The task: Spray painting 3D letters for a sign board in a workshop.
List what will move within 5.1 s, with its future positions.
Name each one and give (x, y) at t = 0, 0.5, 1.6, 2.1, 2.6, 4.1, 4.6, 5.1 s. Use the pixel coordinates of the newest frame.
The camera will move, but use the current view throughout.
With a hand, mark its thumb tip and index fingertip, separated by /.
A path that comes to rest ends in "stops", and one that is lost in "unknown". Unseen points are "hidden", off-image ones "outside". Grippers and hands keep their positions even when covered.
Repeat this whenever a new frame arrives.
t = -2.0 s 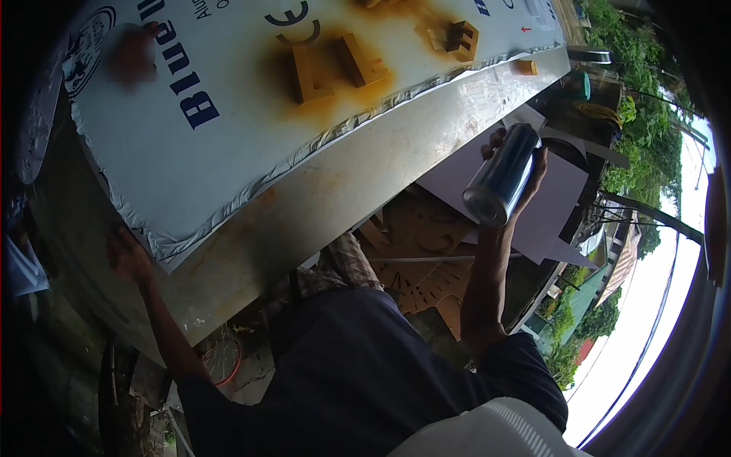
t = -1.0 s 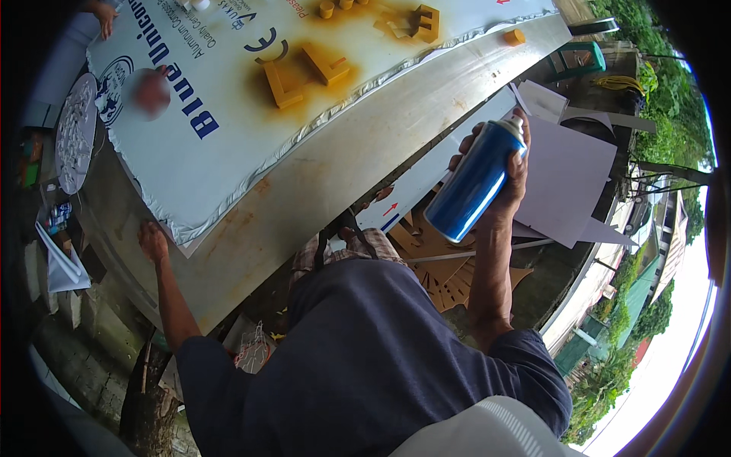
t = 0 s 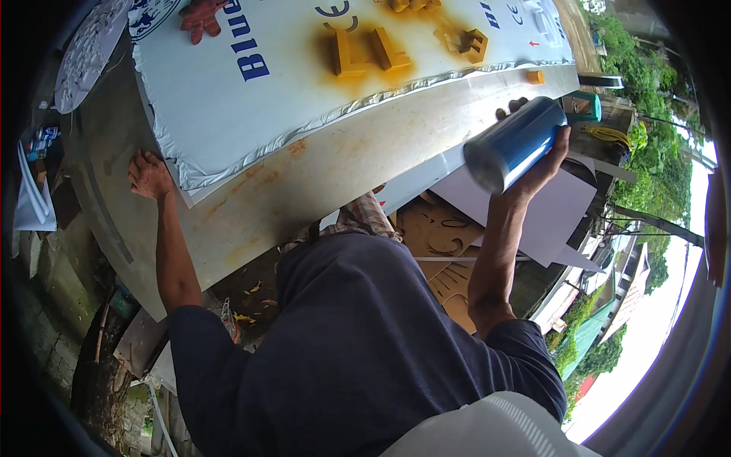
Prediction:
blue spray paint can: (515, 144) (466, 116) outside outside outside outside outside outside
left hand: (147, 151)/(138, 148) (147, 155)/(137, 153) (147, 180)/(136, 178) (155, 201)/(134, 204) (153, 200)/(134, 199) (147, 191)/(134, 187) (153, 200)/(135, 203) (154, 200)/(136, 199)
right hand: (572, 139)/(552, 105) (505, 74)/(485, 31) outside outside outside outside outside outside

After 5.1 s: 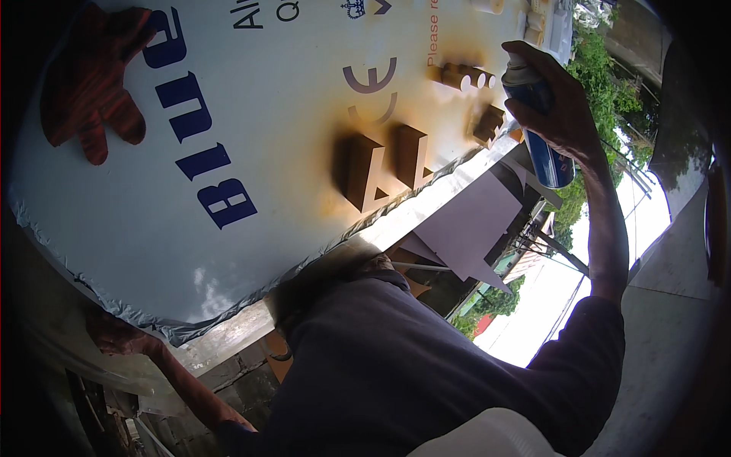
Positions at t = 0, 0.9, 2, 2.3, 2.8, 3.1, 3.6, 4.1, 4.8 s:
blue spray paint can: (538, 125) (540, 125) (520, 129) (527, 136) (617, 198) (527, 244) (454, 288) (457, 245) (515, 200)
left hand: (110, 307)/(91, 318) (102, 316)/(89, 319) (100, 310)/(91, 318) (102, 310)/(93, 319) (93, 299)/(83, 303) (89, 289)/(76, 292) (74, 281)/(62, 280) (205, 339)/(192, 341) (236, 302)/(248, 287)
right hand: (513, 102)/(509, 46) (515, 97)/(510, 47) (496, 112)/(486, 63) (503, 116)/(496, 67) (647, 202)/(638, 167) (549, 248)/(563, 210) (480, 288)/(495, 262) (449, 249)/(482, 227) (529, 208)/(526, 195)

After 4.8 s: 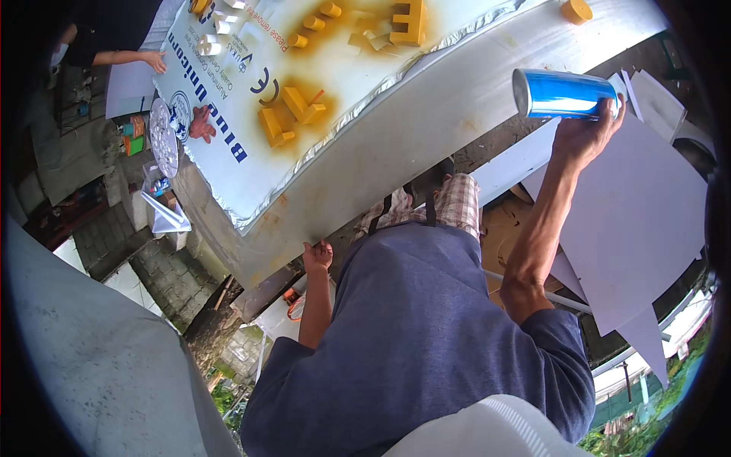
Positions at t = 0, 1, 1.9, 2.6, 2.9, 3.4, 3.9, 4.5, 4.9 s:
blue spray paint can: (567, 95) (353, 105) (325, 109) (327, 107) (332, 107) (333, 100) (481, 97) (472, 106) (468, 107)
left hand: (301, 241)/(314, 236) (299, 248)/(307, 249) (300, 254)/(308, 257) (299, 252)/(307, 255) (301, 251)/(308, 255) (303, 249)/(314, 251) (311, 239)/(320, 240) (305, 244)/(316, 243) (304, 244)/(313, 243)
right hand: (597, 93)/(611, 84) (342, 82)/(376, 46) (315, 88)/(345, 55) (319, 84)/(348, 52) (325, 85)/(355, 54) (332, 83)/(368, 45) (484, 78)/(529, 57) (458, 114)/(489, 81) (451, 117)/(482, 82)

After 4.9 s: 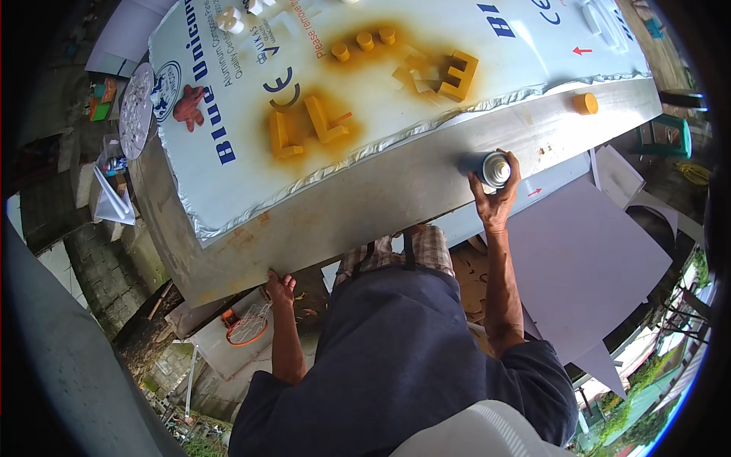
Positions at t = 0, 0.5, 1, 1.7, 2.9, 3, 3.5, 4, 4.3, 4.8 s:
blue spray paint can: (490, 170) (513, 148) (547, 126) (554, 26) (494, 9) (493, 8) (524, 10) (542, 11) (526, 36) (536, 51)
left hand: (267, 268)/(276, 268) (302, 276)/(314, 275) (347, 248)/(354, 248) (354, 256)/(362, 259) (363, 277)/(369, 277) (363, 275)/(369, 275) (357, 259)/(366, 259) (352, 246)/(362, 249) (388, 255)/(388, 261) (408, 261)/(414, 264)
right hand: (471, 174)/(510, 152) (497, 154)/(541, 126) (535, 140)/(560, 97) (552, 30)/(570, 6) (500, 18)/outside (497, 18)/outside (533, 7)/outside outside outside (554, 28)/outside

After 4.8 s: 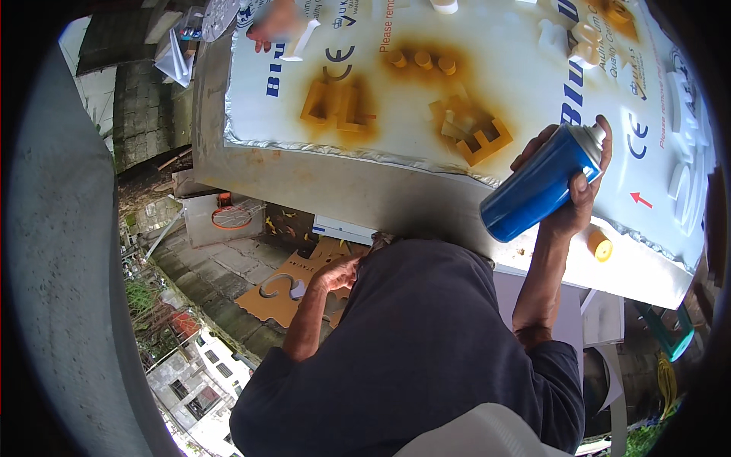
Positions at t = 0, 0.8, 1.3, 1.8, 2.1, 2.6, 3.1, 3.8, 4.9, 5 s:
blue spray paint can: (543, 183) (406, 266) (392, 243) (327, 239) (284, 227) (282, 232) (286, 214) (299, 215) (303, 194) (300, 194)
white 3D letter L: (300, 41) (267, 82) (275, 60) (294, 65) (295, 65) (286, 67) (281, 70) (276, 78) (277, 79) (272, 81)
left hand: (360, 252)/(368, 257) (289, 84)/(274, 79) (298, 71)/(296, 64) (292, 44)/(307, 38) (299, 38)/(311, 36) (301, 57)/(298, 49) (297, 63)/(302, 49) (294, 69)/(294, 59) (291, 73)/(289, 65) (278, 75)/(275, 68)
right hand: (573, 180)/(592, 118) (411, 273)/(490, 235) (393, 252)/(469, 208) (315, 244)/(398, 215) (268, 230)/(337, 219) (267, 238)/(332, 230) (273, 220)/(341, 206) (282, 221)/(363, 202) (290, 195)/(360, 160) (285, 197)/(354, 167)

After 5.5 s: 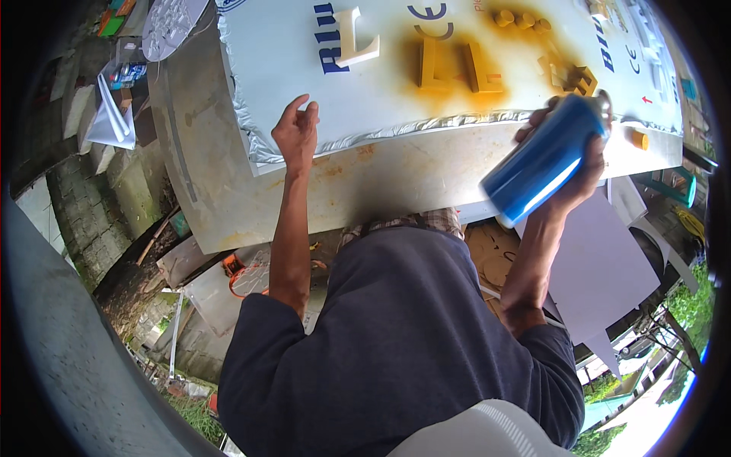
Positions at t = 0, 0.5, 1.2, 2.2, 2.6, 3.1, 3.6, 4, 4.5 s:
blue spray paint can: (545, 159) (466, 108) (547, 122) (574, 164) (574, 161) (566, 162) (558, 152) (490, 180) (420, 199)
left hand: (318, 102)/(309, 94) (279, 156)/(268, 148) (320, 264)/(321, 270) (333, 247)/(342, 254) (339, 244)/(343, 251) (343, 231)/(339, 239) (283, 168)/(281, 167) (255, 116)/(248, 109) (263, 102)/(254, 97)
right hand: (604, 145)/(592, 101) (464, 84)/(503, 53) (618, 108)/(591, 71) (621, 175)/(614, 128) (617, 165)/(626, 134) (620, 160)/(605, 121) (596, 149)/(606, 118) (538, 176)/(565, 144) (448, 196)/(497, 161)

